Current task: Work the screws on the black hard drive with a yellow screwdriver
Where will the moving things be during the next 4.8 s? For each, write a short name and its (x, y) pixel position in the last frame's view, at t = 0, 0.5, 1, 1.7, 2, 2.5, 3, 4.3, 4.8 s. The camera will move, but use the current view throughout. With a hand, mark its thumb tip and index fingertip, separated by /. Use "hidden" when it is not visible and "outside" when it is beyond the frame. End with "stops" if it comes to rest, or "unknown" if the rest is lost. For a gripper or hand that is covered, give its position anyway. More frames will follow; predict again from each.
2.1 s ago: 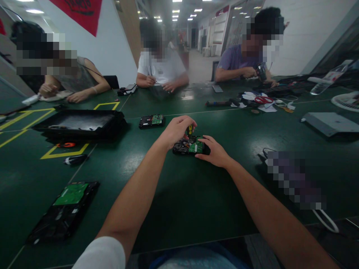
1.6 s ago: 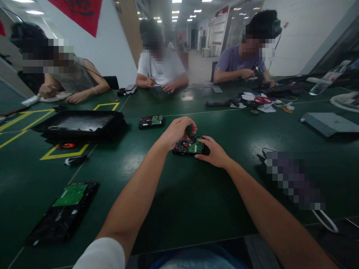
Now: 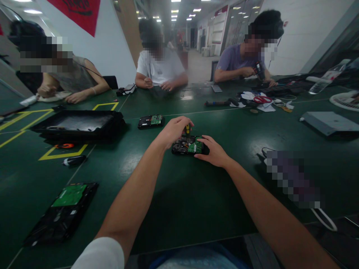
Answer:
left hand: (190, 120)/(193, 127) (190, 120)/(193, 126) (188, 121)/(192, 128) (190, 122)/(193, 129) (190, 122)/(192, 127) (191, 122)/(193, 127) (190, 123)/(194, 129) (193, 123)/(194, 128) (195, 126)/(196, 129)

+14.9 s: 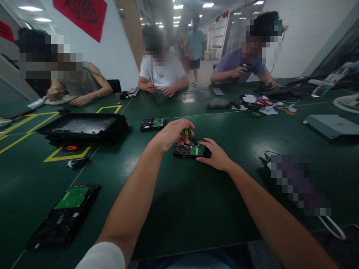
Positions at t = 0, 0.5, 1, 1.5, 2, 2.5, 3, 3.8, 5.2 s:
left hand: (190, 125)/(194, 127) (194, 125)/(195, 129) (200, 134)/(198, 133) (199, 132)/(198, 132) stops
right hand: (198, 158)/(199, 142) (199, 158)/(199, 142) (199, 158)/(199, 141) (199, 158)/(199, 142) (199, 158)/(199, 142) (199, 157)/(201, 140) (216, 143)/(213, 137) (212, 145)/(207, 141) (214, 144)/(210, 141)

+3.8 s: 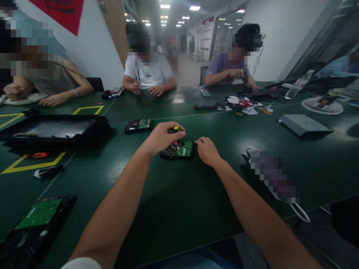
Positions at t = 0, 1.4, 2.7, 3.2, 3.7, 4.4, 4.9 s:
right hand: (199, 145)/(194, 141) (201, 144)/(197, 141) (204, 142)/(204, 142) (200, 143)/(198, 142) (202, 140)/(201, 142) stops

